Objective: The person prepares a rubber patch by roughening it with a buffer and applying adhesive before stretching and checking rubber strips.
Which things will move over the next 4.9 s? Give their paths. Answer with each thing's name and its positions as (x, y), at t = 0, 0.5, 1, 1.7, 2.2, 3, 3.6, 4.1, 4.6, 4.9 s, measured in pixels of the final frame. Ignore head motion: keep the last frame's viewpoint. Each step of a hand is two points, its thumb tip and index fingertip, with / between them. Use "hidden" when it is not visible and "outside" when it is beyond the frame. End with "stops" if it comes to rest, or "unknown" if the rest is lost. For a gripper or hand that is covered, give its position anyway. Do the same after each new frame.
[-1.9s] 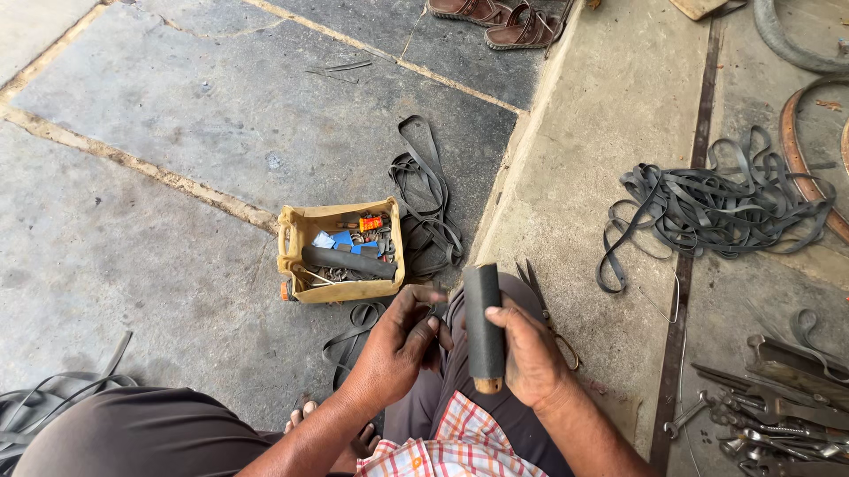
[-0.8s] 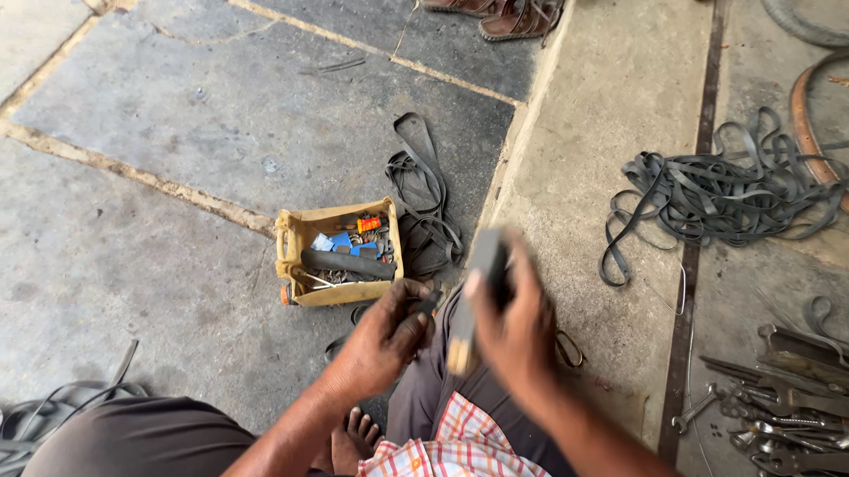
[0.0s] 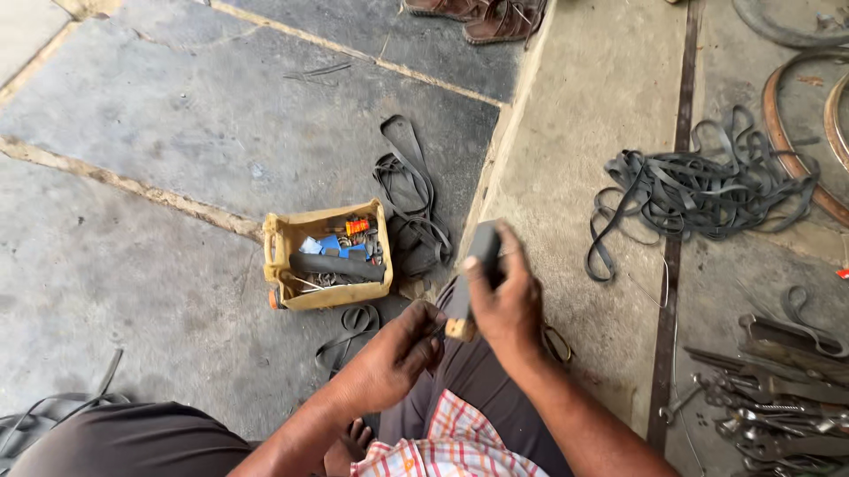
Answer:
sandpaper-wrapped wooden buffing block: (472, 280) (486, 272) (486, 286) (460, 318) (471, 292) (447, 358) (477, 289) (490, 279) (496, 281) (470, 307)
right hand: (469, 258)/(504, 219) (484, 253)/(520, 216) (478, 268)/(508, 229) (457, 290)/(480, 249) (465, 275)/(497, 232) (440, 325)/(464, 274) (471, 269)/(508, 224) (483, 262)/(522, 221) (493, 267)/(531, 227) (465, 284)/(494, 240)

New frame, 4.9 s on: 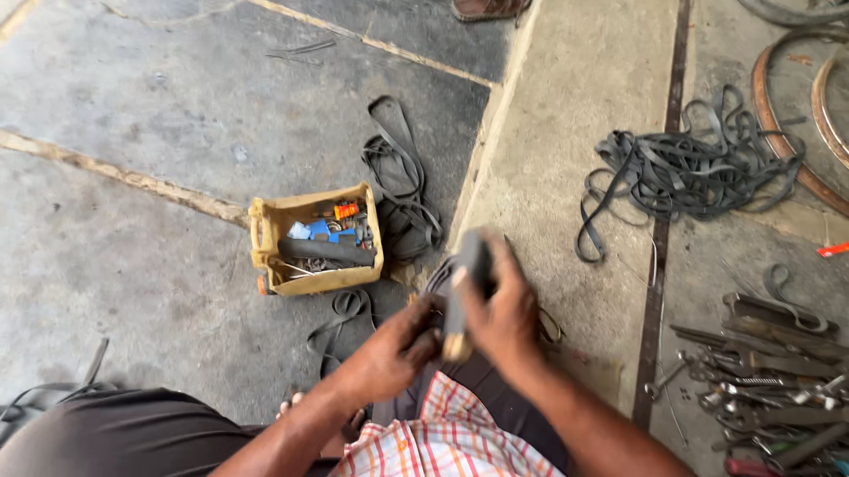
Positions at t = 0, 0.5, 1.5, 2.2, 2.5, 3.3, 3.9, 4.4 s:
sandpaper-wrapped wooden buffing block: (466, 294) (472, 308) (477, 297) (483, 294) (470, 303) (463, 278) (485, 252) (467, 311)
small black rubber patch: (437, 303) (433, 297) (432, 302) (416, 299) (418, 293) (433, 311) (438, 305) (430, 308)
left hand: (439, 333)/(450, 310) (424, 316)/(435, 275) (424, 309)/(426, 311) (410, 304)/(417, 302) (410, 304)/(419, 297) (439, 322)/(441, 315) (434, 322)/(437, 312) (423, 322)/(431, 310)
right hand: (460, 271)/(489, 227) (469, 300)/(472, 246) (454, 295)/(462, 261) (484, 278)/(473, 245) (487, 282)/(460, 266) (459, 257)/(487, 219) (471, 246)/(507, 206) (465, 294)/(493, 246)

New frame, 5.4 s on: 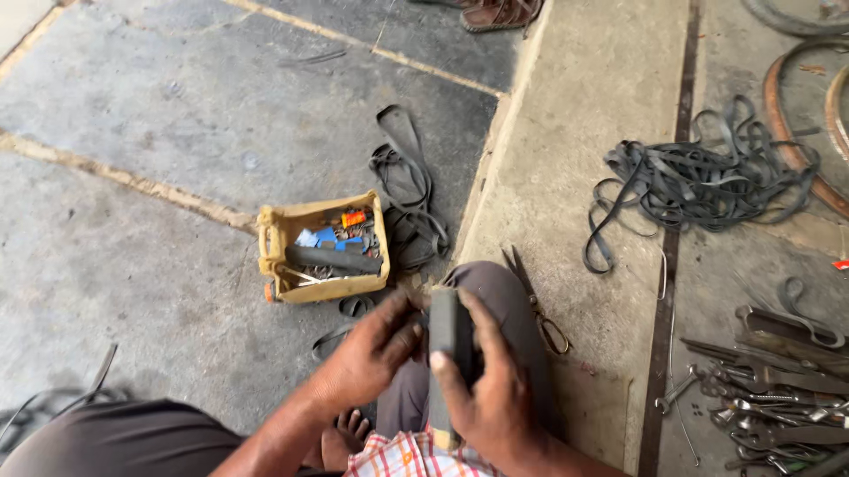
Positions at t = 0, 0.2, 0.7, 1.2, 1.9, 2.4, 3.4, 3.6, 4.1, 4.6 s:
sandpaper-wrapped wooden buffing block: (447, 362) (480, 278) (492, 273) (481, 297) (461, 314) (481, 294) (588, 318) stops
small black rubber patch: (441, 321) (443, 322) (446, 318) (435, 315) (443, 323) (448, 329) (416, 302) (404, 304) (372, 290) hidden
left hand: (421, 329)/(434, 313) (441, 344)/(452, 325) (434, 340)/(444, 324) (429, 330)/(436, 318) (440, 339)/(451, 328) (448, 358)/(457, 341) (402, 318)/(412, 298) (393, 314)/(398, 283) (371, 295)/(375, 294) (396, 325)/(392, 322)
right hand: (445, 337)/(476, 279) (476, 254)/(510, 221) (484, 260)/(518, 224) (480, 279)/(520, 239) (457, 288)/(481, 245) (476, 274)/(505, 237) (441, 307)/(442, 290) (452, 250)/(463, 222) (371, 277)/(377, 278) (346, 227)/(351, 224)

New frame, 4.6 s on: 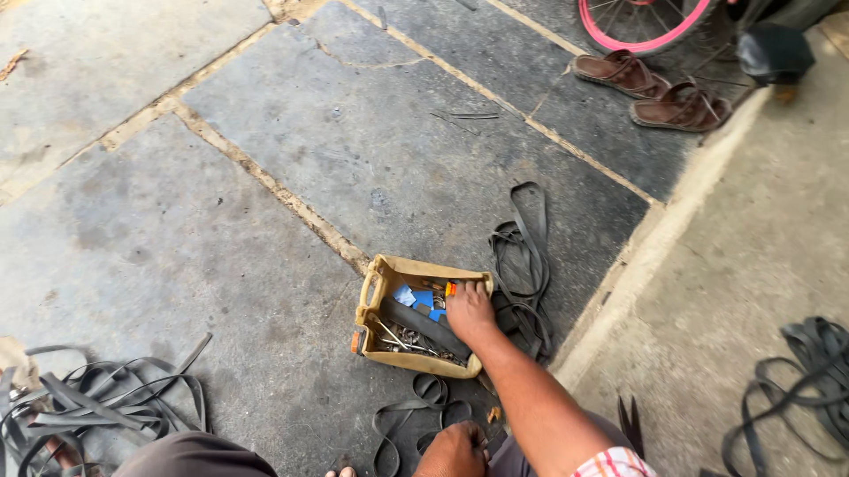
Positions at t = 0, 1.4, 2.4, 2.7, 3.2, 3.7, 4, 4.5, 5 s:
small black rubber patch: hidden (513, 433) (549, 470) (553, 471) (547, 469) outside outside stops
orange and yellow adhesive tube: (452, 289) outside outside outside outside outside outside outside outside
left hand: (484, 452)/(480, 444) (511, 452)/(522, 453) outside outside outside outside outside outside outside
right hand: (454, 305)/(459, 302) outside/(566, 461) outside/(698, 475) outside/(656, 453) outside/(629, 459) outside/(609, 465) outside/(597, 473) outside/(604, 475) outside

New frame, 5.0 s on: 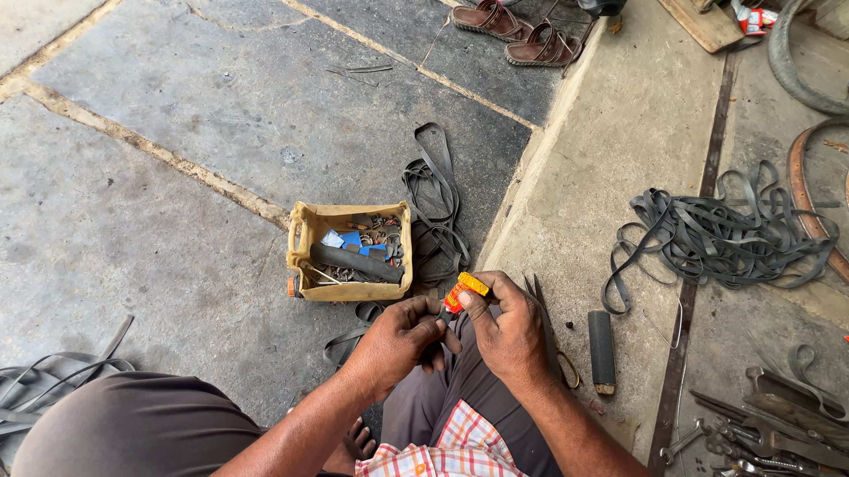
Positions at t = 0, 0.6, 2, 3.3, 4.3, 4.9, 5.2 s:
sandpaper-wrapped wooden buffing block: (601, 351) (601, 351) (600, 345) (515, 375) (520, 388) stops
small black rubber patch: (444, 315) (443, 317) (436, 312) (506, 363) stops
orange and yellow adhesive tube: (463, 291) (473, 285) (580, 400) (580, 400) hidden hidden hidden
left hand: (440, 320)/(452, 316) (437, 322)/(447, 306) (427, 323)/(428, 323) (492, 372)/(491, 366) (495, 372)/(502, 349) stops
right hand: (462, 292)/(472, 282) (470, 284)/(480, 275) (582, 377)/(576, 363) (504, 405)/(535, 372) (544, 387)/(512, 359) stops

